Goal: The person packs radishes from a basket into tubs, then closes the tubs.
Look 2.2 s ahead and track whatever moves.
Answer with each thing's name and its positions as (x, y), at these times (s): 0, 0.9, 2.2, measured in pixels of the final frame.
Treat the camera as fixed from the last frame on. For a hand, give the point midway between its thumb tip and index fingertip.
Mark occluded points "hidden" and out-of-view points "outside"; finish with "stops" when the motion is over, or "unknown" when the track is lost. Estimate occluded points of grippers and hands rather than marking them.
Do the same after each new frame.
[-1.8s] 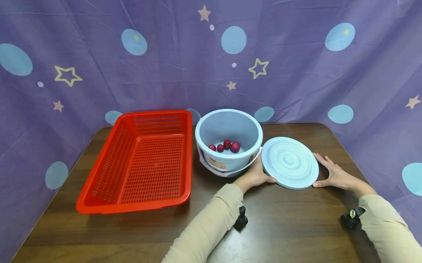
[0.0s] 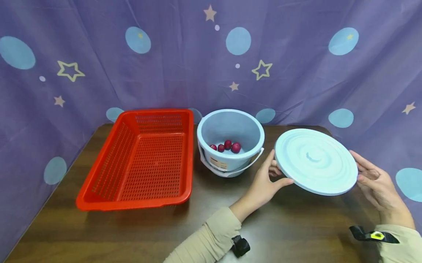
light blue round lid: (315, 160) (286, 148) (230, 132)
left hand: (278, 163) (246, 157) (196, 144)
right hand: (346, 163) (323, 149) (259, 140)

